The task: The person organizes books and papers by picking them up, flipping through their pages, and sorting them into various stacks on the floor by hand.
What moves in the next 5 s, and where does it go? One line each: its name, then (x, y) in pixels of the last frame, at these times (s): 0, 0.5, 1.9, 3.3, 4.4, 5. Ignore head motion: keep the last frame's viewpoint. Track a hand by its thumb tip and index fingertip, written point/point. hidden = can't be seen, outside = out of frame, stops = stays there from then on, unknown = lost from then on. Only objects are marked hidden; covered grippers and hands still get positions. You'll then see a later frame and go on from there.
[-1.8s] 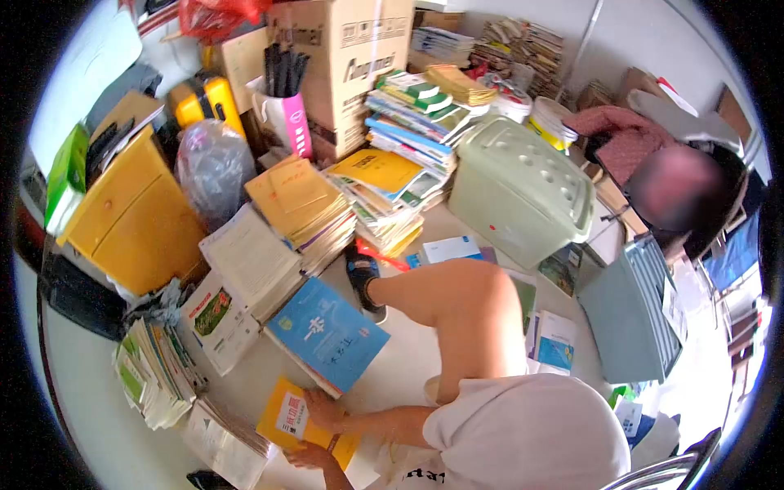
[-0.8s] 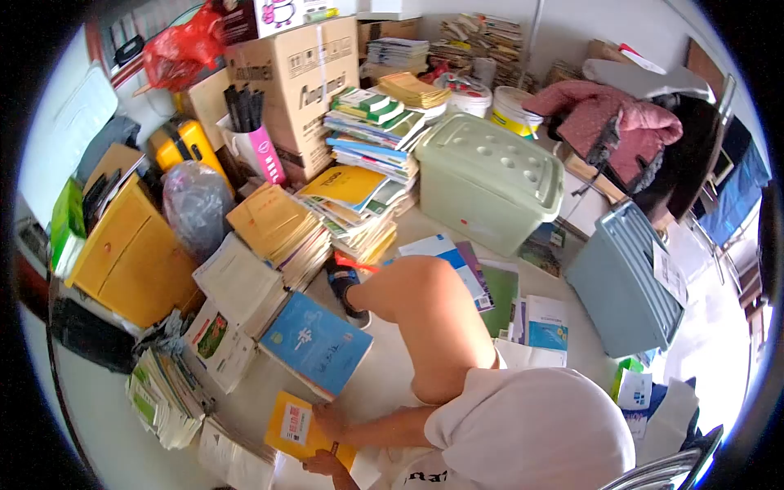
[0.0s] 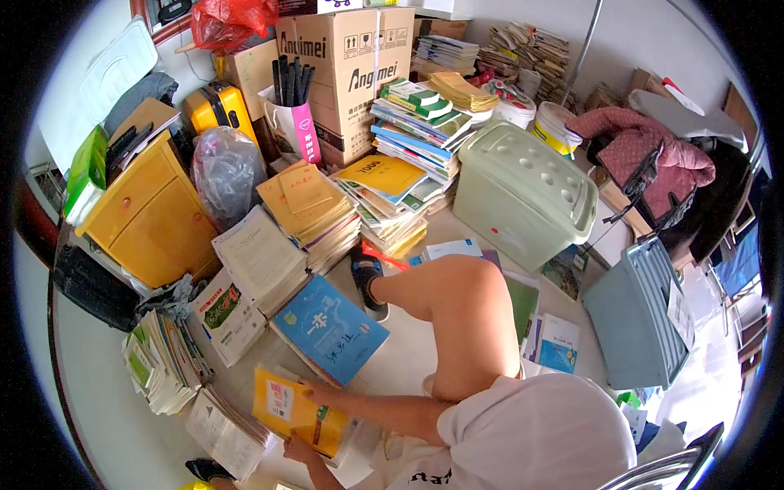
yellow workbook: (300, 410) (279, 399) (253, 386) (221, 314) stops
white book with green leaf cover: hidden (323, 431) (323, 431) (298, 421) (274, 395) (205, 331)
left hand: (298, 433)/(290, 440) (273, 423)/(268, 416) (258, 413)/(246, 409) (296, 440)/(281, 440) (274, 413)/(264, 413) (204, 352)/(199, 348)
right hand: (301, 396)/(298, 382) (285, 380)/(286, 374) (292, 382)/(287, 371) (301, 394)/(296, 380) (289, 386)/(285, 372) (230, 323)/(231, 303)

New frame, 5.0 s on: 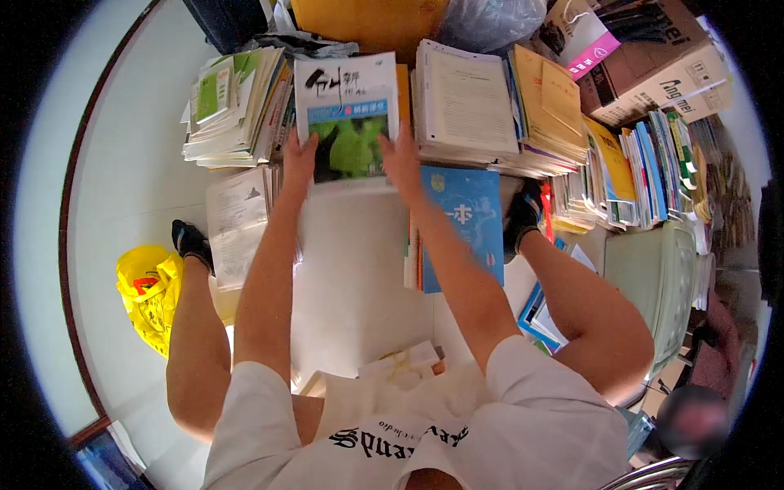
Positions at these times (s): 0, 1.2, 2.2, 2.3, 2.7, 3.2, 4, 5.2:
white book with green leaf cover: (348, 120) (363, 110) stops
book bundle with blue cover: (462, 228) (462, 228) (462, 228) (462, 228) (462, 228) (458, 230) (451, 230) (375, 259)
left hand: (314, 136)/(309, 127) (334, 127)/(319, 122) (359, 224)/(337, 208) (364, 237)/(345, 221) (362, 259)/(361, 252) (424, 258)/(400, 247) (432, 248)/(422, 244) (356, 283)/(330, 273)
right hand: (379, 134)/(401, 115) (339, 157)/(346, 146) (446, 466)/(398, 477) outside (512, 457)/(481, 454) (483, 231)/(503, 223) (469, 237)/(499, 236) (398, 263)/(412, 251)

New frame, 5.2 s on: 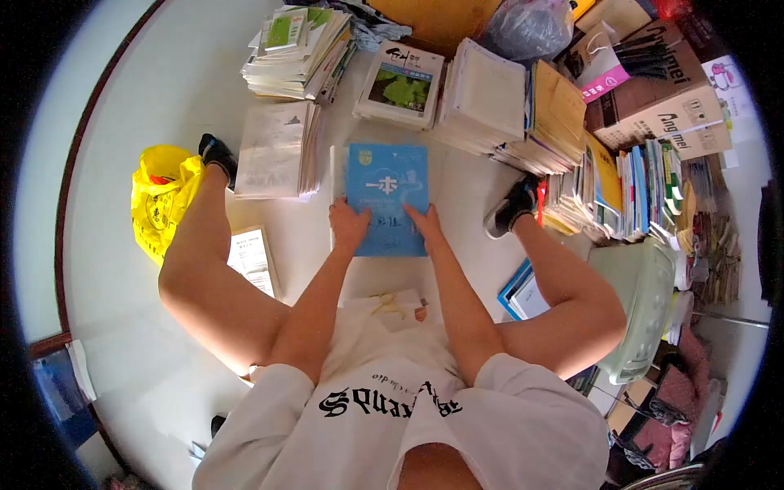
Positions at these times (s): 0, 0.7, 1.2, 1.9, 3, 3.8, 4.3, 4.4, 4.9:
book bundle with blue cover: (386, 200) (398, 197) (422, 181) (455, 166) (400, 196) (390, 164) (397, 174) (396, 173) (393, 168)
thin white paper booklet: hidden hidden (357, 188) (333, 160) hidden hidden hidden hidden hidden
left hand: (367, 211)/(345, 200) (381, 198)/(364, 193) (345, 188)/(343, 190) (318, 174)/(321, 167) (359, 181)/(354, 192) (366, 172)/(347, 151) (374, 189)/(362, 168) (374, 191)/(364, 172) (370, 194)/(360, 175)
right hand: (406, 205)/(418, 202) (420, 207)/(428, 195) (452, 197)/(449, 190) (470, 192)/(454, 186) (425, 202)/(423, 199) (410, 190)/(416, 170) (408, 197)/(418, 172) (405, 197)/(415, 173) (401, 199)/(410, 180)

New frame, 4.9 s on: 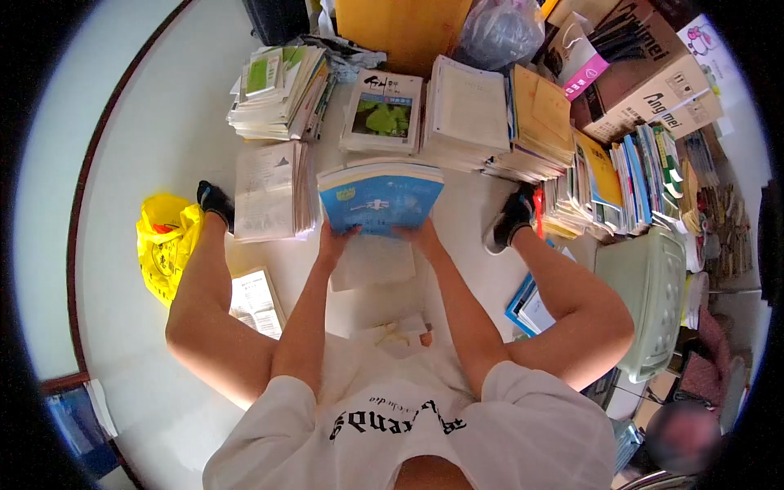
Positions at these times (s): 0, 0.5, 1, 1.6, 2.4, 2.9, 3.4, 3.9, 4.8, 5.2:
book bundle with blue cover: (380, 200) (373, 135) (380, 99) (383, 101) (385, 108) (385, 108) (385, 108) (385, 108) hidden hidden
cream printed paper bundle: (372, 255) (372, 255) (372, 255) (372, 255) (364, 232) (379, 226) (384, 188) (384, 216) (382, 106) (388, 107)
left hand: (361, 228)/(349, 210) (352, 164)/(339, 147) (354, 113)/(346, 110) (351, 123)/(340, 112) (342, 244)/(324, 236) (365, 233)/(352, 219) (359, 217)/(346, 196) (358, 235)/(352, 223) (352, 114)/(344, 97) (350, 125)/(337, 109)
right hand: (392, 229)/(399, 209) (390, 167)/(398, 155) (401, 112)/(415, 105) (408, 124)/(421, 110) (396, 221)/(408, 221) (409, 218)/(421, 223) (413, 199)/(425, 183) (400, 227)/(408, 209) (404, 133)/(418, 118) (405, 138)/(426, 117)

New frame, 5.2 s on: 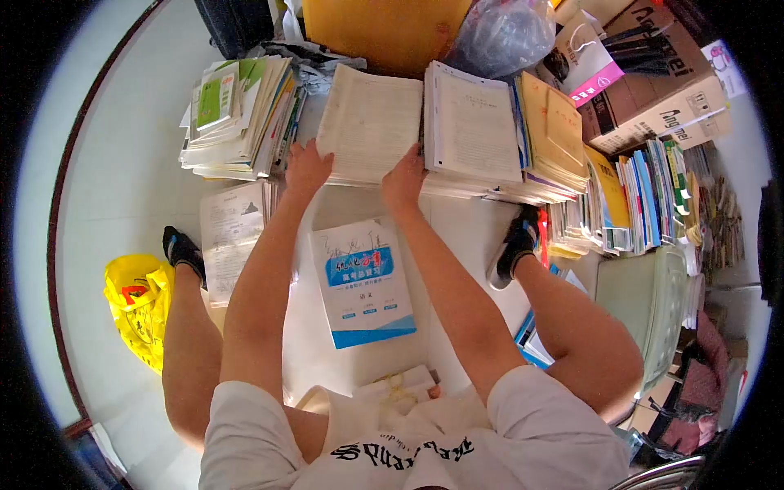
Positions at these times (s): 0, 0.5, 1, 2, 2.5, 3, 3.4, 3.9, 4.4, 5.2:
white and blue workbook: (364, 282) (358, 274) (363, 270) (355, 262) (347, 260) (351, 261) (351, 262) (355, 261) (361, 264) (362, 263)
right hand: (398, 171)/(423, 145) (379, 254)/(403, 235) (373, 273)/(391, 253) (397, 275)/(411, 270) stops

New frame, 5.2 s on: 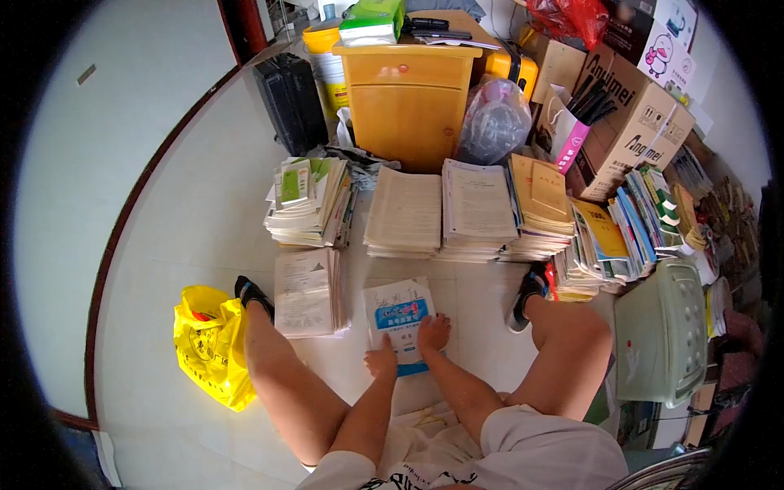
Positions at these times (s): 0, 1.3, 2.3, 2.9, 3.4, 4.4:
white and blue workbook: (403, 326) (403, 326) (403, 326) (403, 327) (408, 327) (408, 304)
left hand: (388, 336)/(371, 355) (388, 336)/(373, 355) (389, 336)/(373, 355) (393, 341)/(374, 340) (394, 336)/(371, 334) (393, 325)/(385, 310)
right hand: (430, 317)/(439, 317) (429, 317)/(439, 317) (430, 316)/(439, 316) (426, 314)/(443, 312) (425, 317)/(420, 326) (427, 316)/(428, 301)

